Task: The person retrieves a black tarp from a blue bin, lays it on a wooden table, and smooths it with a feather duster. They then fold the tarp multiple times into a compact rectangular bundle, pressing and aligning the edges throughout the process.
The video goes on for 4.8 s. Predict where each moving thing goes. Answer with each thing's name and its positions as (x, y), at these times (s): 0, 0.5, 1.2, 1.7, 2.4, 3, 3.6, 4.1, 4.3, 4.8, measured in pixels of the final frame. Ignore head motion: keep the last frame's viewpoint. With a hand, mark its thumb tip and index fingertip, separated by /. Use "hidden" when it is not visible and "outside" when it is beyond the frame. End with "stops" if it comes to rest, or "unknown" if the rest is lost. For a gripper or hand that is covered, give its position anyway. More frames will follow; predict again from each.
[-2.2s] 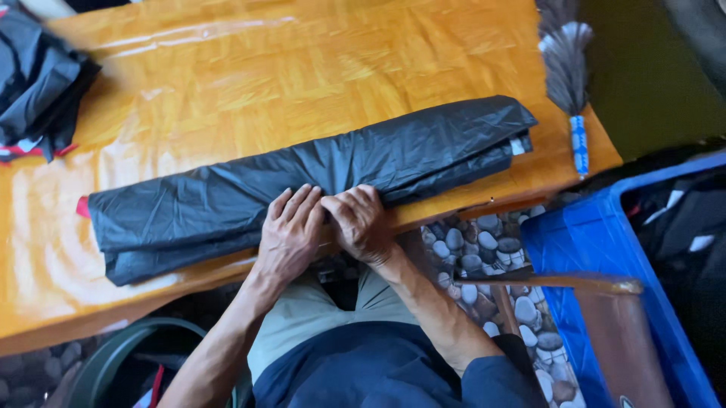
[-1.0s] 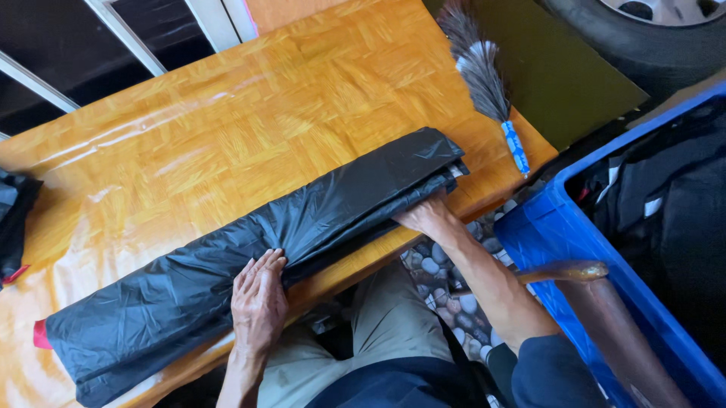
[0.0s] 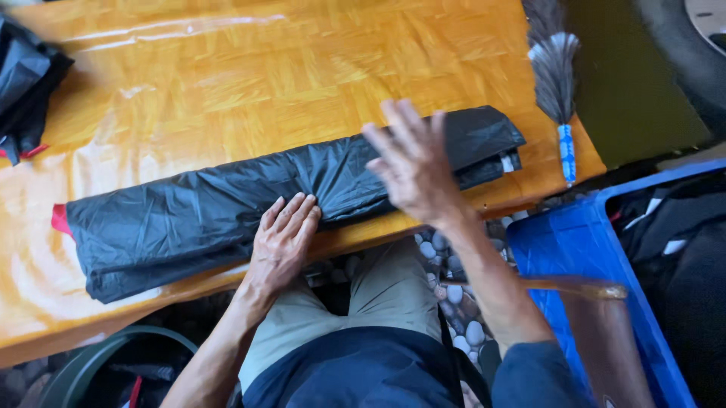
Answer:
black tarp with red trim: (295, 187) (299, 195) (303, 195) (308, 192) (310, 191) (297, 196) (270, 207) (273, 201) (283, 205) (306, 203)
left hand: (314, 230)/(319, 217) (280, 242)/(285, 228) (167, 257)/(166, 268) (162, 253)/(159, 270) (246, 188)/(206, 149) (304, 207)/(271, 153) (366, 215)/(357, 162) (367, 216)/(358, 163) (344, 216)/(322, 163) (246, 228)/(201, 176)
right hand: (379, 166)/(373, 131) (324, 205)/(321, 164) (329, 207)/(329, 164) (328, 211)/(327, 164) (327, 217)/(323, 167) (324, 217)/(328, 163) (386, 171)/(398, 134) (409, 165)/(438, 128) (396, 171)/(424, 124) (404, 177)/(439, 128)

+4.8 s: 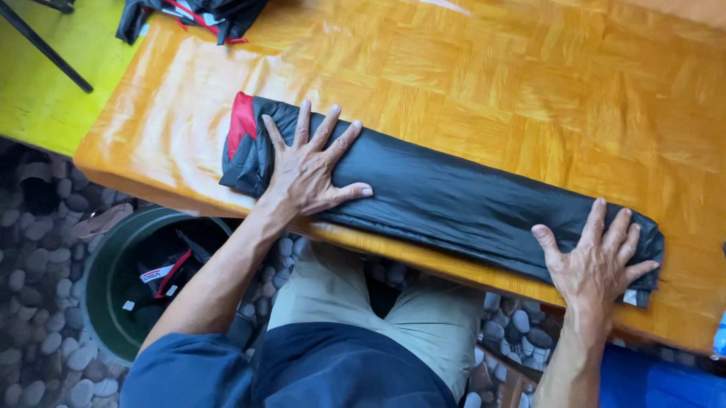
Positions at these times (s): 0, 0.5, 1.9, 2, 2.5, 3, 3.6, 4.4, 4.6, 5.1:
black tarp with red trim: (431, 204) (426, 187) (439, 194) (436, 189) (409, 184) (411, 183) (401, 181) (438, 194) stops
left hand: (373, 197)/(362, 130) (361, 236)/(381, 159) (258, 184)/(311, 155) (262, 184)/(313, 152) (508, 233)/(525, 186) (484, 250)/(507, 194) (485, 251)/(507, 196) (466, 215)/(462, 159) (394, 170)/(361, 113) (368, 162)/(322, 99)
right hand: (538, 235)/(604, 207) (536, 248)/(559, 206) (508, 274)/(503, 235) (508, 271)/(504, 234) (505, 268)/(507, 234) (477, 203)/(498, 166) (570, 220)/(604, 203) (479, 214)/(502, 175) (472, 215)/(501, 175) (465, 220)/(501, 176)

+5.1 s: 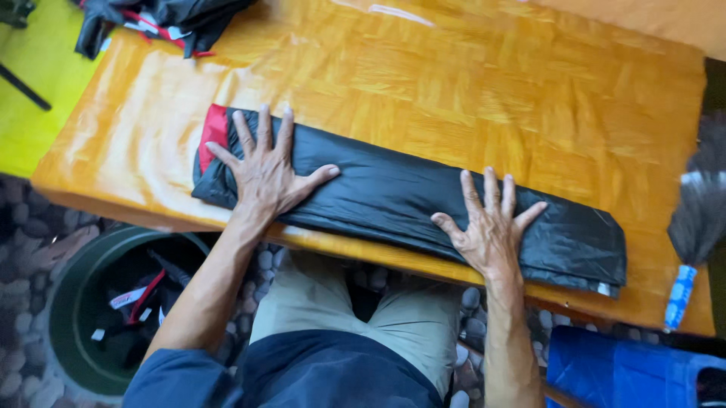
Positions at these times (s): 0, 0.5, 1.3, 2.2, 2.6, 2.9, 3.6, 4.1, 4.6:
black tarp with red trim: (403, 198) (386, 194) (384, 189) (375, 185) (370, 186) (346, 183) (329, 185) stops
left hand: (338, 175)/(289, 117) (486, 236)/(510, 195) (484, 244)/(503, 209) (475, 246)/(533, 210) (513, 230)/(538, 210) (510, 254)/(536, 209) (497, 191)/(529, 174) (516, 185)/(506, 184) (502, 191)/(514, 189)
right hand: (435, 224)/(464, 180) (445, 229)/(474, 188) (566, 299)/(561, 289) (531, 232)/(554, 238) (528, 234)/(551, 238) (522, 251)/(529, 232) (524, 258)/(542, 211) (480, 216)/(499, 186) (481, 268)/(544, 240)

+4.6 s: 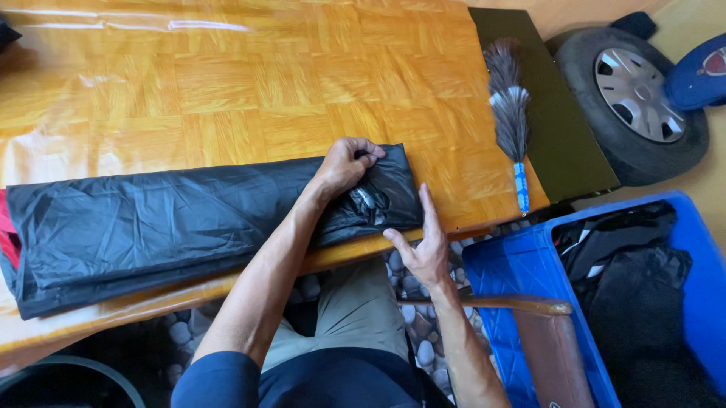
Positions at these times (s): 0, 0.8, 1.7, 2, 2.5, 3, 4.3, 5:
black tarp with red trim: (210, 223) (211, 224) (227, 217) (231, 211) (233, 214) (220, 214) (184, 223) (187, 224)
left hand: (378, 162)/(387, 157) (378, 166)/(385, 157) (334, 138)/(335, 116) (350, 190)/(348, 186) (348, 197)/(358, 179) (346, 197)/(356, 185) (310, 198)/(314, 200) (294, 198)/(289, 158)
right hand: (388, 235)/(424, 190) (414, 228)/(403, 195) (355, 187)/(354, 164) (356, 189)/(353, 164) (359, 190)/(353, 163) (400, 200)/(423, 184) (348, 236)/(344, 200) (308, 192)/(305, 159)

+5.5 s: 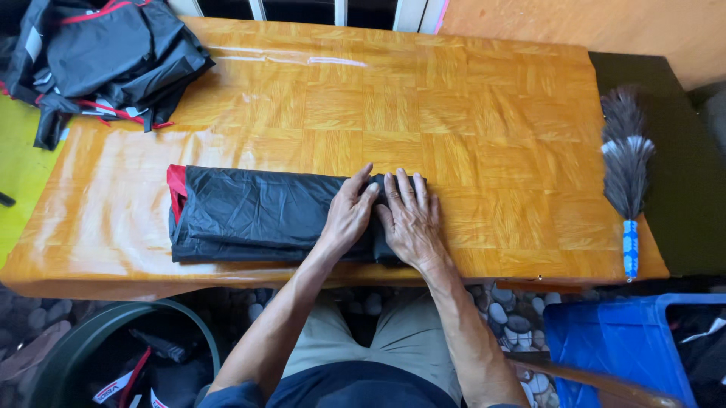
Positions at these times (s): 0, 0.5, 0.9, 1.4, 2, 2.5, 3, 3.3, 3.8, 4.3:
black tarp with red trim: (297, 215) (289, 210) (289, 211) (285, 217) stops
left hand: (376, 196)/(374, 170) (386, 192)/(379, 186) (382, 193)/(379, 183) (375, 178)/(365, 192) (384, 195)/(379, 178) (382, 197)/(376, 188) (380, 192)/(373, 188) (370, 185)/(366, 183) (370, 250)/(361, 200) (368, 256)/(364, 200)
right hand: (380, 215)/(387, 184) (378, 218)/(387, 187) (372, 218)/(388, 182) (391, 223)/(404, 193) (384, 228)/(395, 199) (361, 257)/(378, 225) (342, 272)/(374, 224) (348, 268)/(379, 218) (363, 253)/(382, 212) (355, 253)/(371, 218)

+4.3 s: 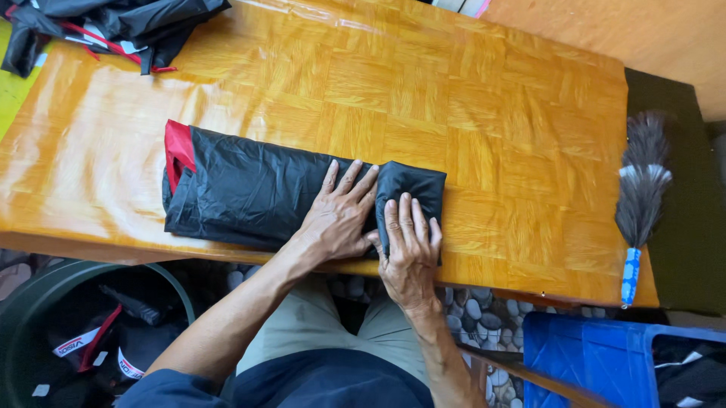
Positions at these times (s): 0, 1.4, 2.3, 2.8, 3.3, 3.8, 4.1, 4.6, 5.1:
black tarp with red trim: (297, 195) (306, 202) (317, 210) (311, 206) (308, 203) (295, 171) (302, 193) (286, 196) (303, 198)
left hand: (378, 246)/(382, 186) (389, 217)/(398, 180) (392, 177)/(392, 170) (397, 181)/(391, 177) (385, 160)/(383, 161) (397, 176)/(395, 164) (391, 200)/(387, 164) (373, 238)/(344, 198) (287, 253)/(238, 261)
right hand: (369, 243)/(391, 208) (402, 216)/(422, 189) (386, 196)/(407, 163) (384, 195)/(408, 162) (385, 192)/(411, 163) (386, 192)/(412, 161) (386, 192)/(411, 162) (378, 192)/(390, 169) (384, 190)/(395, 166)

